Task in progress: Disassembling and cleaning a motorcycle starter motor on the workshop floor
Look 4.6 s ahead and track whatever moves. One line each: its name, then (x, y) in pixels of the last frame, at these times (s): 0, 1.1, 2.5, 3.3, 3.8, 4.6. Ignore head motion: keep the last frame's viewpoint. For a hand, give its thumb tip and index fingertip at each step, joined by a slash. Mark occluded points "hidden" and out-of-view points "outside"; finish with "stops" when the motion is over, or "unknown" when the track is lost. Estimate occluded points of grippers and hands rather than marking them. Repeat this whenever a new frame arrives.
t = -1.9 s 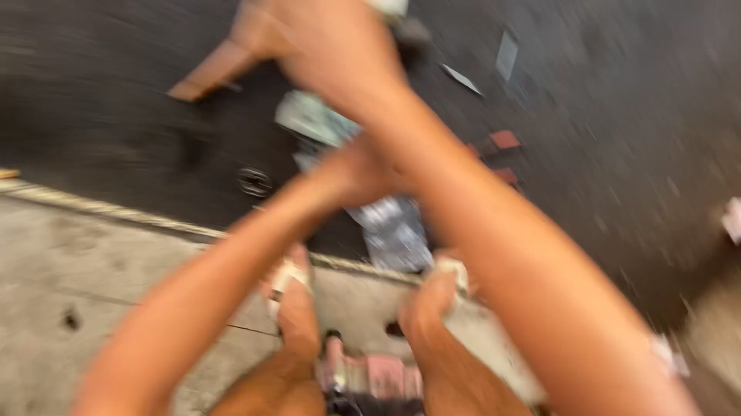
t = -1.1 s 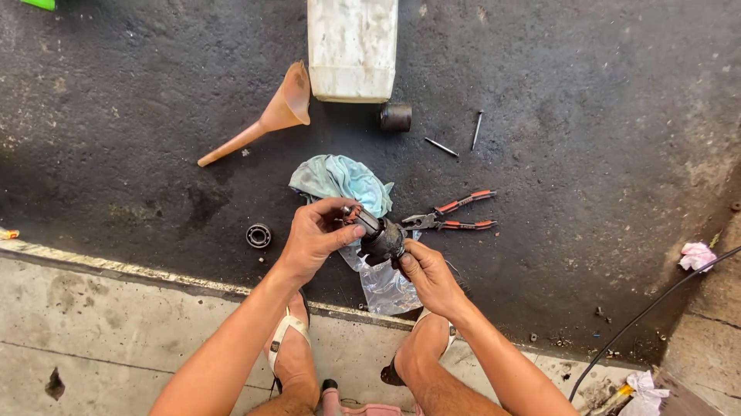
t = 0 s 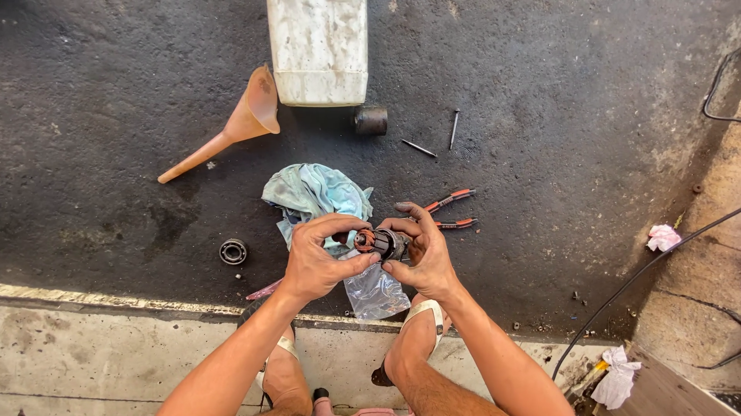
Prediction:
copper-wound motor armature: (373, 242) (351, 226) (352, 203) (342, 207) (345, 222) (352, 223)
round metal starter brush housing: (394, 245) (424, 276) (434, 280) (433, 274) stops
left hand: (377, 260)/(367, 228) (353, 251)/(344, 207) (349, 214)/(335, 186) (330, 203)/(326, 191) (326, 227)/(329, 197) (333, 227)/(337, 199)
right hand: (382, 270)/(398, 207) (421, 303)/(458, 245) (421, 306)/(475, 253) (424, 303)/(471, 245) stops

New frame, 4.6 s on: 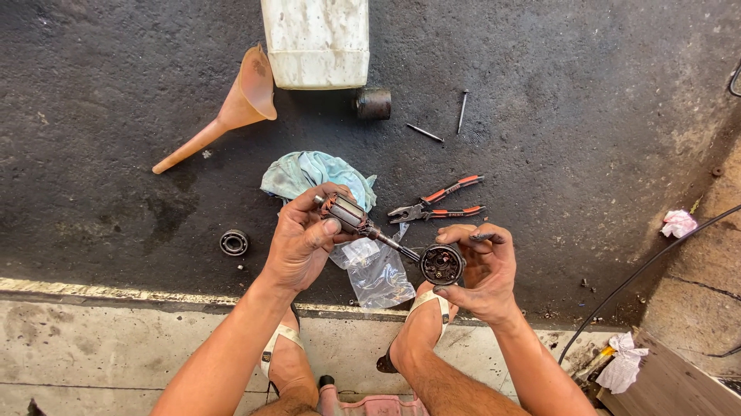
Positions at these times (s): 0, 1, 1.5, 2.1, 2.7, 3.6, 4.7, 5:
copper-wound motor armature: (357, 221) (338, 195) (369, 173) (400, 161) stops
left hand: (336, 224)/(339, 195) (324, 177)/(321, 186) (375, 174)/(357, 157) (414, 263)/(423, 258) (434, 263)/(430, 260) (425, 270)/(424, 254) (401, 275)/(402, 274) (397, 265)/(400, 273)
right hand: (434, 294)/(477, 237) (440, 293)/(482, 234) (433, 293)/(480, 243) (425, 282)/(466, 253) (419, 278)/(462, 253) (421, 287)/(463, 238) (419, 282)/(454, 250) (409, 279)/(434, 255)

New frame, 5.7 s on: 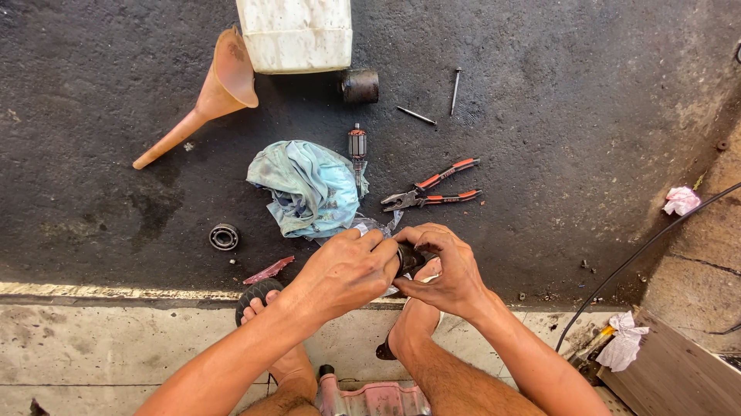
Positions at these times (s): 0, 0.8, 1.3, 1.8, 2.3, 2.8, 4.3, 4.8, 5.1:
round metal starter brush housing: (409, 258) (399, 260) (386, 255) (367, 256) (366, 254) (368, 244) (339, 224) (342, 218) (347, 217)
light blue rag: (306, 186) (306, 186) (306, 186) (306, 186) (304, 186) (326, 205) (348, 231) (340, 208) (340, 208)
left hand: (382, 259)/(380, 263) (375, 282)/(388, 225) (386, 281)/(381, 235) (370, 277)/(367, 232) (362, 269)/(361, 232) (366, 262)/(363, 224) (342, 231)/(342, 213) (356, 230)/(341, 213) (365, 231)/(343, 214)
right hand: (393, 270)/(416, 244) (393, 275)/(432, 251) (381, 285)/(420, 233) (381, 249)/(378, 216) (346, 241)/(331, 228) (372, 266)/(391, 273) (379, 266)/(378, 258) (360, 236)/(365, 226) (363, 231)/(366, 230)

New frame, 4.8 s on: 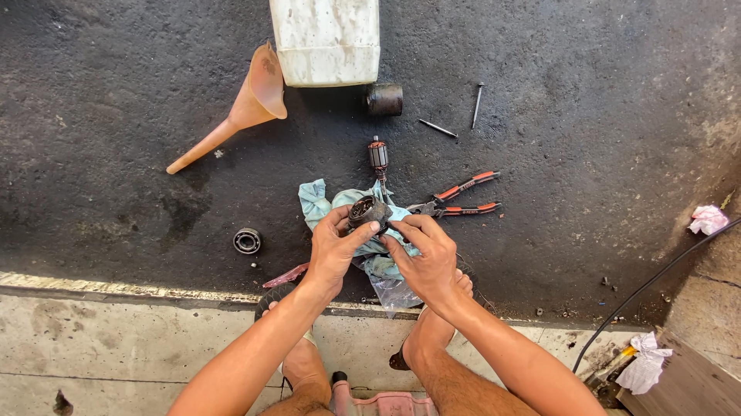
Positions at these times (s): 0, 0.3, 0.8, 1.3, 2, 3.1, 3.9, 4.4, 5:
round metal starter brush housing: (368, 215) (372, 213) (369, 204) (387, 222) (391, 233) (390, 233) (393, 231) stops
thin black rubber seal: (384, 224) (389, 223) (425, 197) (464, 169) stops
left hand: (381, 228)/(366, 209) (390, 229)/(368, 210) (383, 215)/(363, 201) (395, 237)/(378, 210) (392, 248)/(389, 219) (389, 248)/(384, 217) (401, 241)/(389, 216) (392, 242)/(397, 217) (393, 240)/(395, 212)
right hand: (385, 233)/(390, 225) (388, 229)/(391, 229) (427, 226)/(423, 219) (410, 258)/(407, 245) (394, 236)/(402, 241) (433, 234)/(425, 210) (400, 250)/(396, 237) (402, 255)/(397, 236) (404, 247)/(398, 233)

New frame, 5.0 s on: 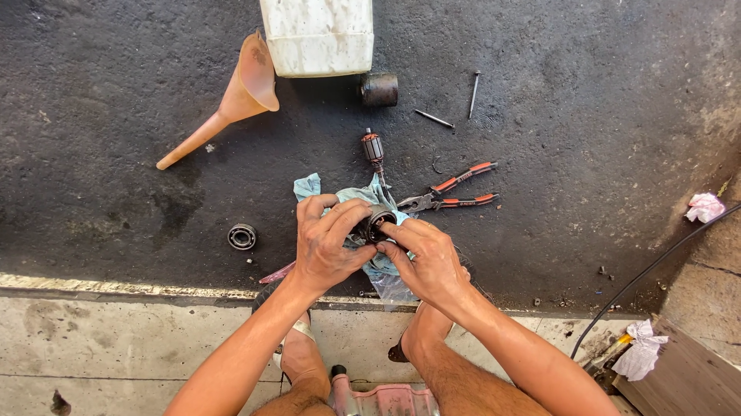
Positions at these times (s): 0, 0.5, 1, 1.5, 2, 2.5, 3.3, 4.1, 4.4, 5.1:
left hand: (374, 237)/(373, 209) (376, 238)/(372, 210) (380, 239)/(379, 211) (379, 244)/(382, 211) (379, 242)/(385, 209) (378, 247)/(385, 216) (382, 247)/(387, 209) (383, 240)/(389, 206) stops
right hand: (385, 243)/(378, 230) (381, 244)/(378, 229) (388, 229)/(387, 233) (381, 232)/(401, 238) (388, 231)/(401, 240) (388, 228)/(398, 234) (395, 236)/(407, 236) (400, 237)/(409, 240) (403, 240)/(402, 233) (398, 235)/(398, 232)

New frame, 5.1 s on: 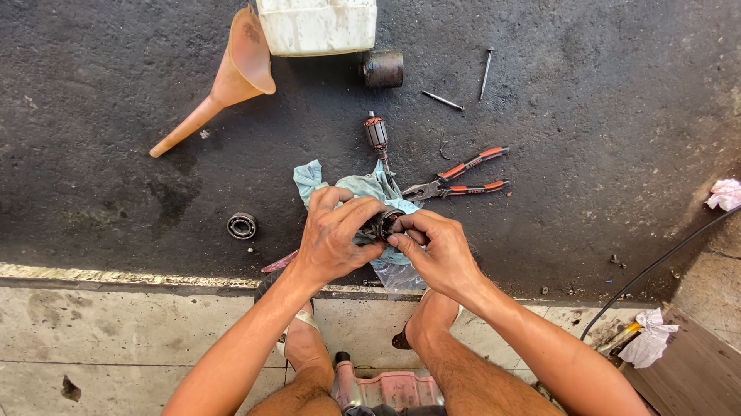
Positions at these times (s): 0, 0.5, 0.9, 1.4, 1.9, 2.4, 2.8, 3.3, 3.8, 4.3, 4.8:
round metal starter brush housing: (384, 224) (385, 222) (380, 228) (375, 239) (372, 241) (373, 251) (374, 247) (372, 226) stops
left hand: (380, 239)/(386, 206) (380, 234)/(383, 203) (386, 237)/(374, 224) (373, 242)/(372, 233) (365, 238)/(373, 235) (360, 248)/(370, 262) (365, 244)/(372, 258) (371, 212)/(368, 210) (372, 223)/(365, 215) (371, 222)/(362, 210) (382, 233)/(366, 215)
right hand: (394, 239)/(394, 235) (392, 236)/(388, 233) (382, 248)/(382, 247) (385, 258)/(382, 260) (388, 271)/(384, 275) (388, 285)/(399, 274) (388, 271)/(391, 268) (386, 242)/(386, 243) (385, 241)/(383, 237) (377, 248)/(377, 244) (387, 243)/(385, 239)

